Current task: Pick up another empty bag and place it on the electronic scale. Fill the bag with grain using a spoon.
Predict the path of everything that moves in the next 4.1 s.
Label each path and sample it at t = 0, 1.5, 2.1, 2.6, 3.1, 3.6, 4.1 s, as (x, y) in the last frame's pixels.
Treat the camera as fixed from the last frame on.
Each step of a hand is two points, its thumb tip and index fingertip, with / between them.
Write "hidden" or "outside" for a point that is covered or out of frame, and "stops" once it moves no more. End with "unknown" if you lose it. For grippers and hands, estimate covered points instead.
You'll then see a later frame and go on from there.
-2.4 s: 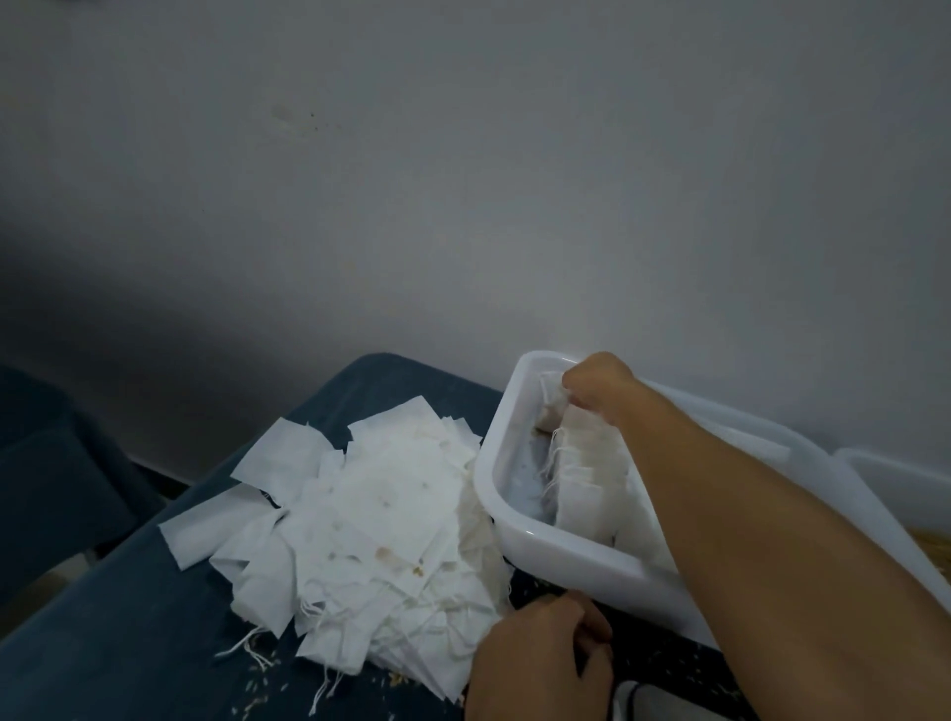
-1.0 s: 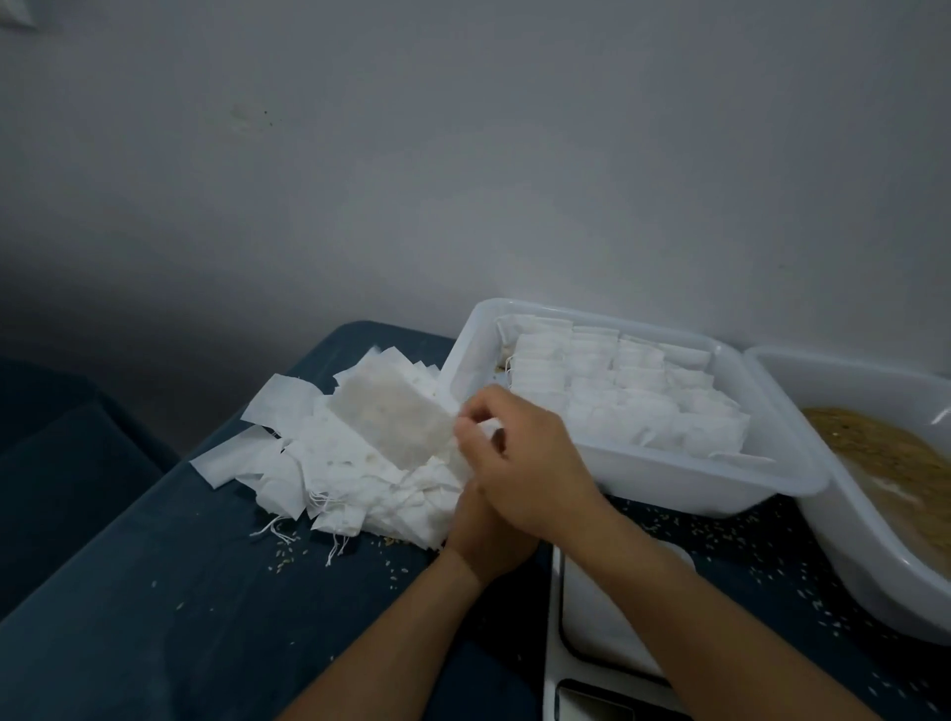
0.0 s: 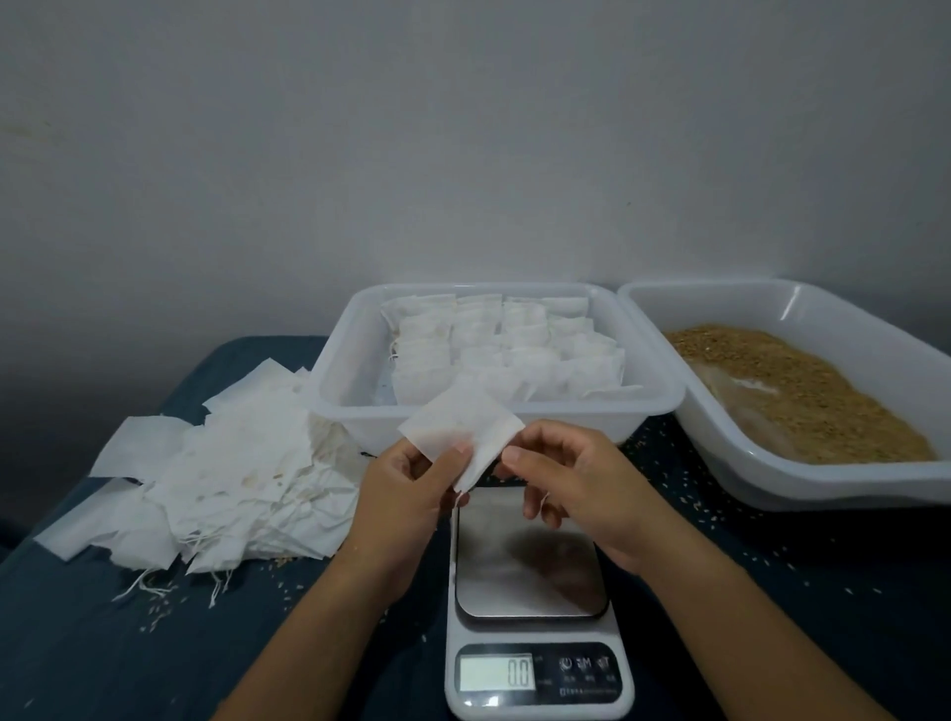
white drawstring bag: (462, 427) (494, 467) (469, 471) (506, 464) (526, 465) (577, 460) (558, 459)
clear plastic scoop: (743, 404) (743, 404) (743, 404) (743, 404) (743, 404) (733, 390) (755, 378)
left hand: (462, 442)/(473, 434) (471, 451)/(479, 461) (450, 432)/(458, 444) (531, 497)/(553, 456) (567, 494)/(579, 472) (615, 480)/(596, 467) (594, 477)/(570, 460)
right hand: (506, 454)/(500, 462) (511, 461)/(521, 489) (484, 482)/(477, 461) (523, 464)/(523, 456) (566, 445)/(561, 448) (743, 422)/(775, 440) (789, 379)/(808, 374)

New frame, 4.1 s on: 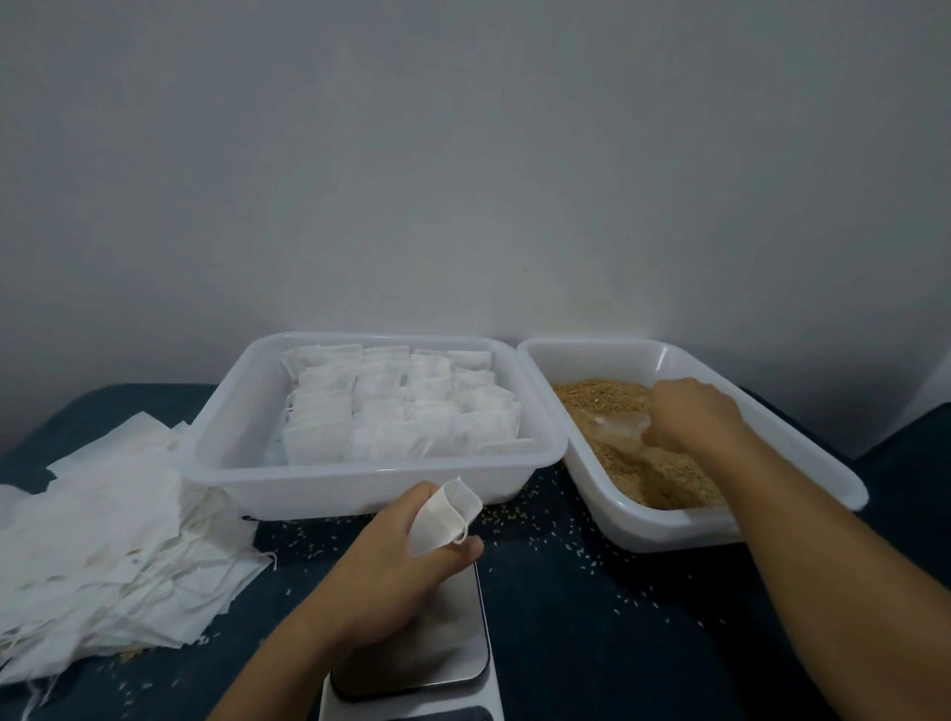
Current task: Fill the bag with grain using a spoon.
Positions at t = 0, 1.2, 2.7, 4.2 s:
white drawstring bag: (443, 519) (365, 506) (384, 524) (376, 516)
clear plastic scoop: (626, 431) (493, 415) (419, 487) (620, 449)
left hand: (473, 536)/(456, 519) (397, 518)/(384, 509) (417, 537)/(406, 516) (408, 527)/(400, 517)
right hand: (653, 432)/(666, 428) (549, 433)/(546, 436) (477, 466)/(476, 440) (629, 461)/(659, 459)

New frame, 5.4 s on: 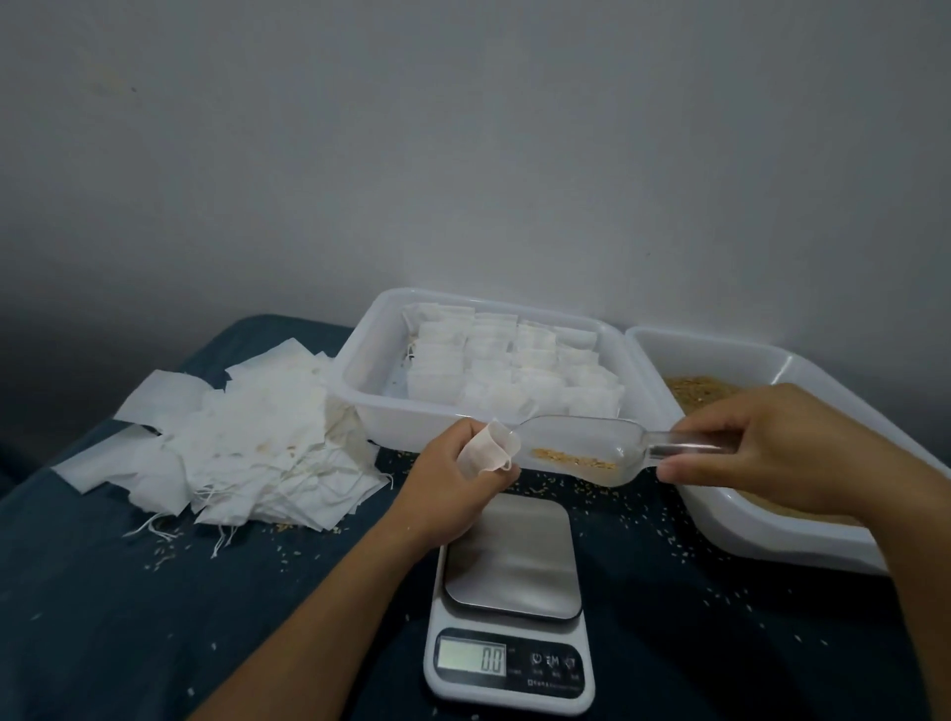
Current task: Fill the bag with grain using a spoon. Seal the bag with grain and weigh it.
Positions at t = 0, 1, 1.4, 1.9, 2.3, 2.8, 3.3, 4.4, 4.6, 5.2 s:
white drawstring bag: (486, 452) (490, 456) (491, 459) (492, 452) (483, 443) (480, 472) (513, 459) (526, 484) (524, 488) (559, 431)
clear plastic scoop: (591, 449) (583, 435) (579, 431) (591, 429) (740, 425) (739, 439) (738, 454) stops
left hand: (513, 465)/(501, 455) (520, 468)/(507, 458) (521, 471)/(509, 459) (518, 465)/(509, 453) (521, 461)/(514, 443) (513, 454)/(542, 454) (527, 456)/(541, 439) (517, 473)/(531, 457) (513, 475)/(525, 458) (557, 462)/(553, 442)
right hand: (665, 468)/(664, 463) (665, 451)/(654, 424) (662, 442)/(647, 405) (672, 452)/(667, 434) (755, 443)/(781, 461) (639, 395)/(635, 368) (530, 440)/(536, 444) (538, 473)/(544, 458) (537, 477)/(544, 461) (574, 415)/(576, 403)

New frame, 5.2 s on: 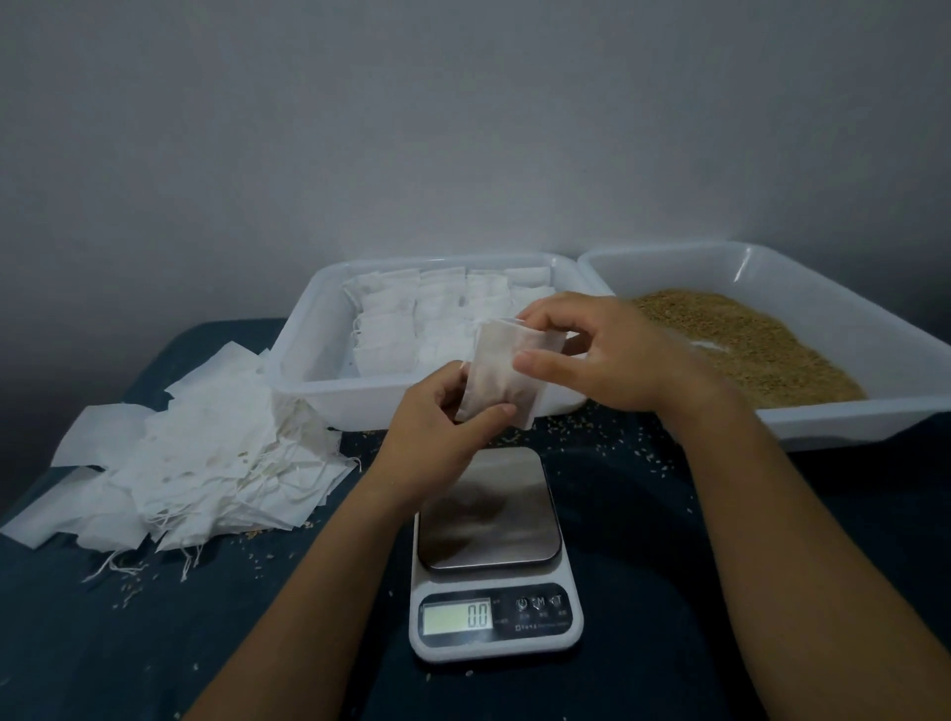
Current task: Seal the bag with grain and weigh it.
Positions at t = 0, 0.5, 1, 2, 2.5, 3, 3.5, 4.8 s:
white drawstring bag: (507, 373) (613, 257) (660, 262) (659, 266) (660, 267) (647, 268) (569, 336) (477, 448)
left hand: (511, 406)/(504, 386) (620, 282)/(603, 265) (655, 281)/(644, 260) (656, 281)/(648, 254) (657, 281)/(648, 255) (652, 292)/(636, 268) (564, 375)/(574, 351) (461, 436)/(459, 413)
right hand: (516, 353)/(518, 341) (642, 254)/(635, 269) (684, 264)/(676, 272) (682, 267)/(672, 279) (683, 265)/(672, 274) (684, 244)/(675, 250) (551, 311)/(552, 305) (492, 443)/(493, 414)

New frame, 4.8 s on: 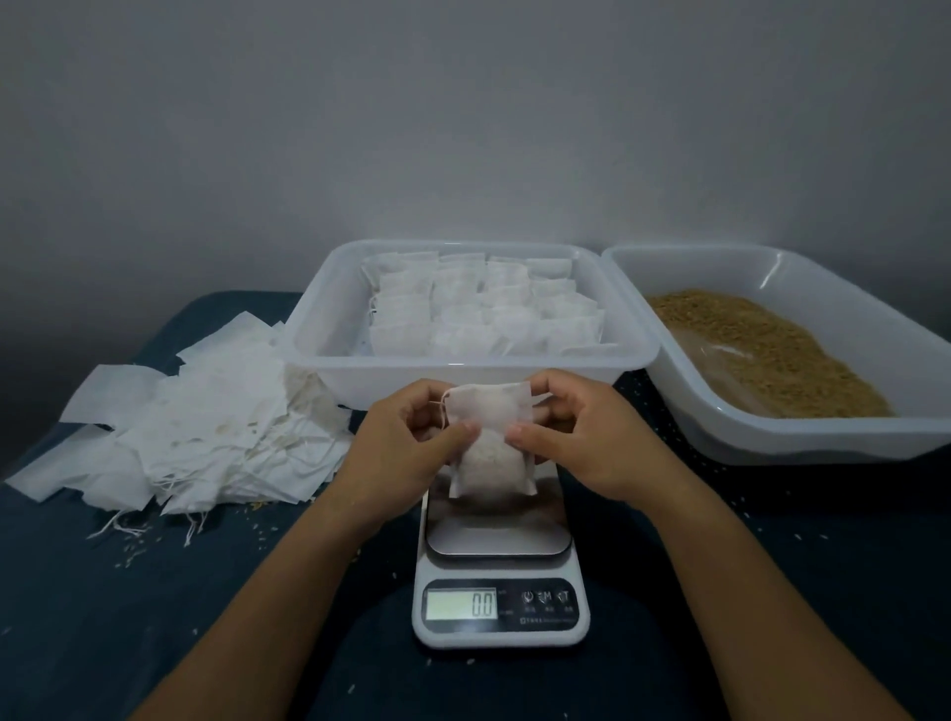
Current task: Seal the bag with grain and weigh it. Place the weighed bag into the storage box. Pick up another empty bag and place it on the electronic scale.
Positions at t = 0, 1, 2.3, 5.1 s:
white drawstring bag: (490, 439) (499, 469) (462, 433) hidden
left hand: (475, 425)/(475, 402) (409, 419)/(408, 404) (420, 430)/(421, 423) unknown
right hand: (507, 434)/(509, 405) (549, 414)/(547, 421) (469, 384)/(474, 394) (350, 373)/(339, 382)

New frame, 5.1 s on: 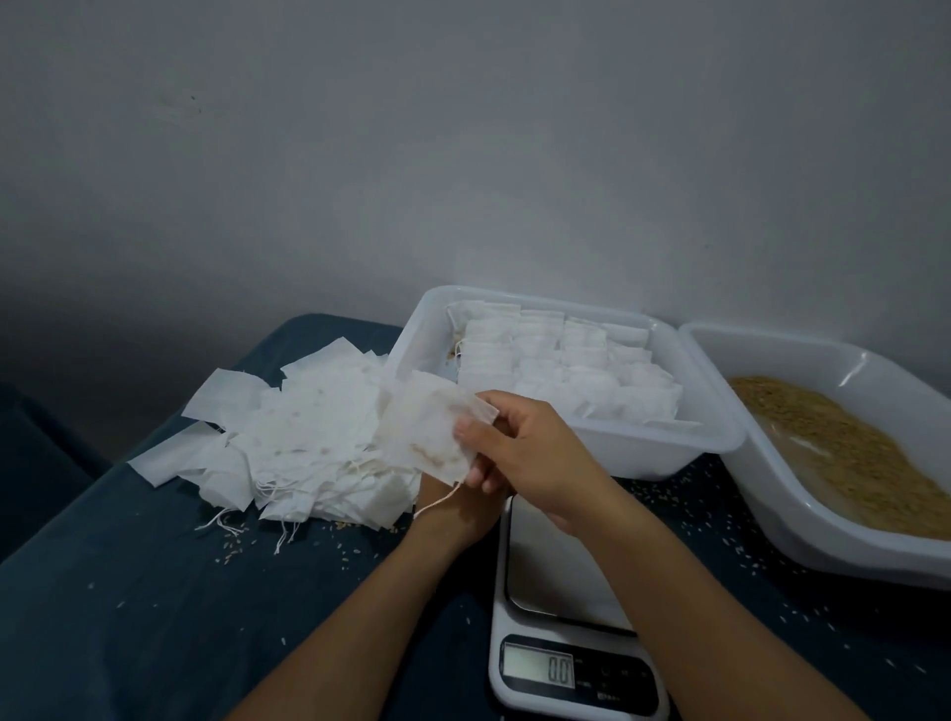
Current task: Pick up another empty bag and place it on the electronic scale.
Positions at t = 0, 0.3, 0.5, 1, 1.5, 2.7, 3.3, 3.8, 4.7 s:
white drawstring bag: (431, 425) (476, 399) (528, 421) (554, 457) (554, 472) (578, 498) (575, 502) (565, 470) (601, 482)
right hand: (457, 416)/(446, 422) (503, 406)/(494, 413) (553, 419)/(545, 424) (605, 453)/(585, 450) (595, 465)/(584, 485) (589, 460)/(581, 481) (590, 472)/(589, 490) (587, 481)/(593, 495) (615, 505)/(623, 500)

